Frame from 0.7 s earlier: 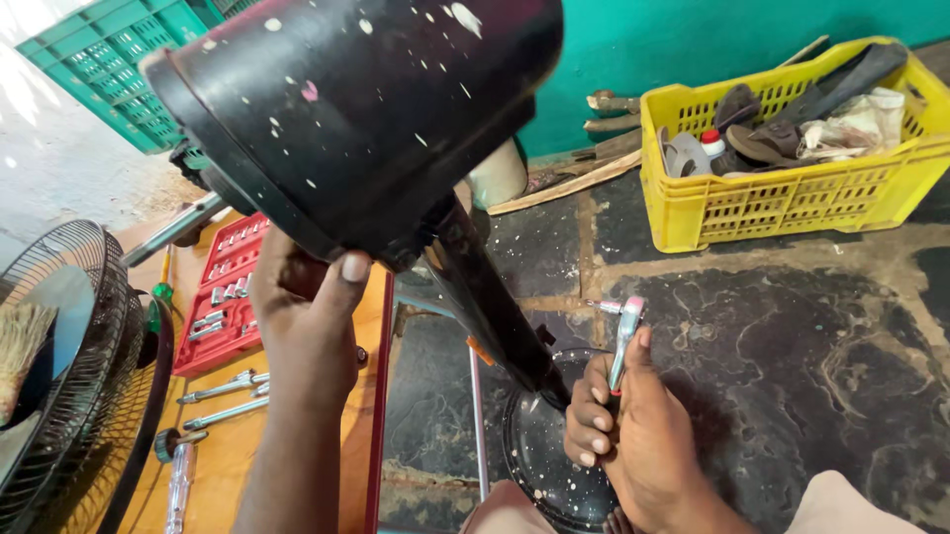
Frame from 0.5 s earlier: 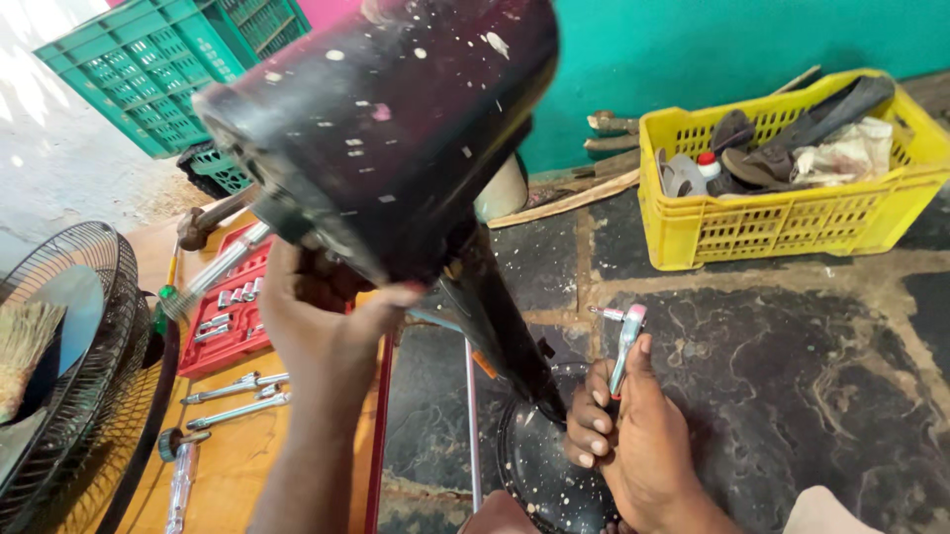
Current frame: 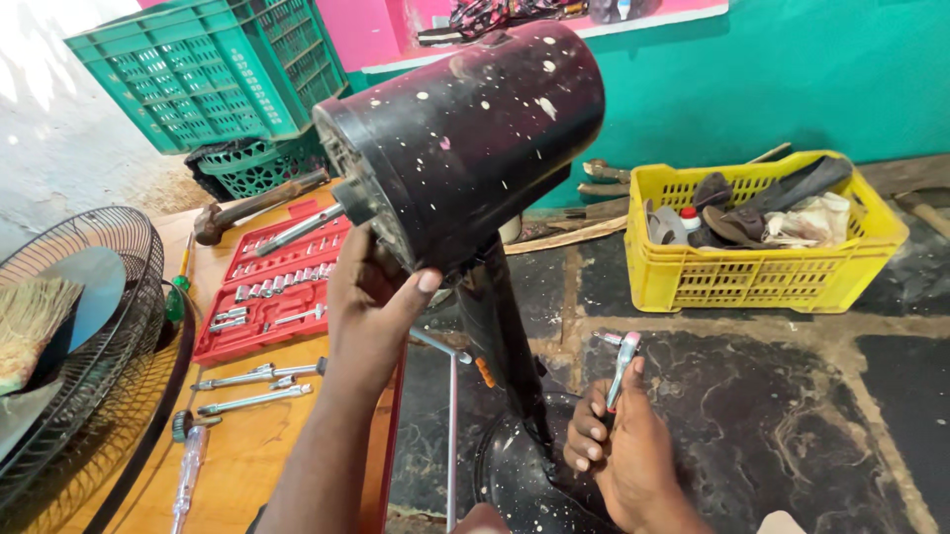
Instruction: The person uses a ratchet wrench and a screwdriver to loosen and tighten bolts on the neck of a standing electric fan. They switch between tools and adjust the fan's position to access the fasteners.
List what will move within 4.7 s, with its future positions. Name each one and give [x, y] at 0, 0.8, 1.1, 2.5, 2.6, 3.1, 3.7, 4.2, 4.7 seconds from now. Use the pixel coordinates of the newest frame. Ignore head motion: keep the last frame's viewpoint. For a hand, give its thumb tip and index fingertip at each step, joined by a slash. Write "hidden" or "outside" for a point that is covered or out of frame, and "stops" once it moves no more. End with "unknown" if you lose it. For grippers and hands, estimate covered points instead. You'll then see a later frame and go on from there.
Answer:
black paint-speckled standing fan: [484, 286] [484, 294] [480, 296] [459, 320] [460, 318] [476, 306] [482, 300] [480, 297] [489, 309]
chrome ratchet wrench: [619, 374] [604, 380] [603, 393] [596, 384] [597, 380] [602, 388] [622, 366] [651, 360] [629, 363]
left hand: [440, 275]/[409, 211] [455, 294]/[421, 244] [458, 319]/[379, 278] [412, 230]/[331, 128] [409, 228]/[329, 131] [307, 301]/[243, 278] [510, 353]/[480, 293] [491, 343]/[477, 292] [461, 342]/[500, 289]
right hand: [646, 364]/[603, 410] [628, 366]/[589, 411] [626, 379]/[588, 423] [602, 366]/[577, 401] [600, 368]/[578, 402] [600, 376]/[581, 411] [622, 352]/[606, 383] [643, 338]/[636, 367] [588, 373]/[594, 379]

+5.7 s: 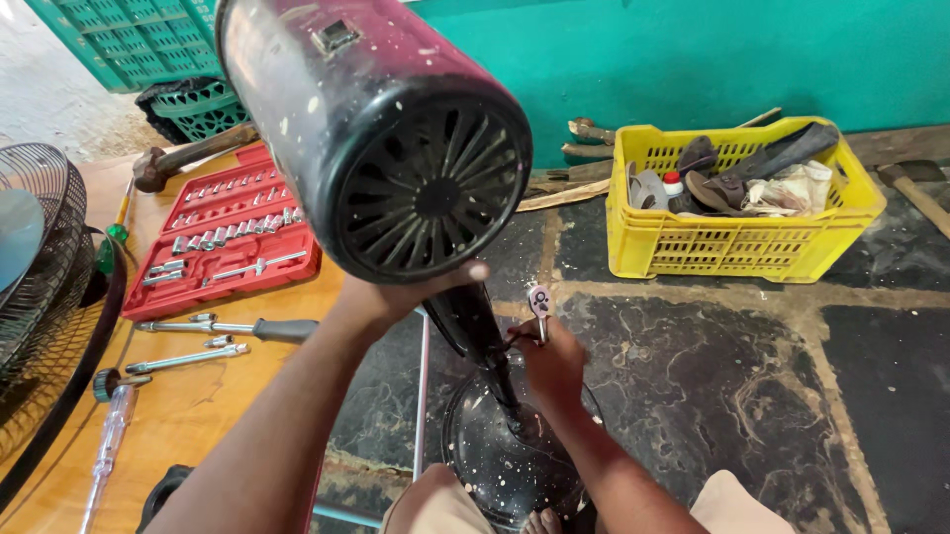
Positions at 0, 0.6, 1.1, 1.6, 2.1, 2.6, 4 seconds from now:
black paint-speckled standing fan: [451, 291] [446, 208] [432, 191] [431, 194] [434, 194] [438, 204] [452, 214]
chrome ratchet wrench: [542, 326] [558, 307] [527, 281] [511, 271] [499, 276] [549, 278] [519, 306]
left hand: [474, 276]/[452, 214] [471, 160]/[454, 155] [445, 133]/[419, 123] [445, 137]/[410, 118] [438, 138]/[403, 119] [451, 153]/[418, 125] [467, 182]/[432, 141]
right hand: [518, 335]/[521, 330] [544, 305]/[528, 300] [484, 293]/[495, 276] [477, 279]/[494, 290] [473, 271]/[485, 261] [515, 283]/[518, 274] [485, 323]/[506, 303]

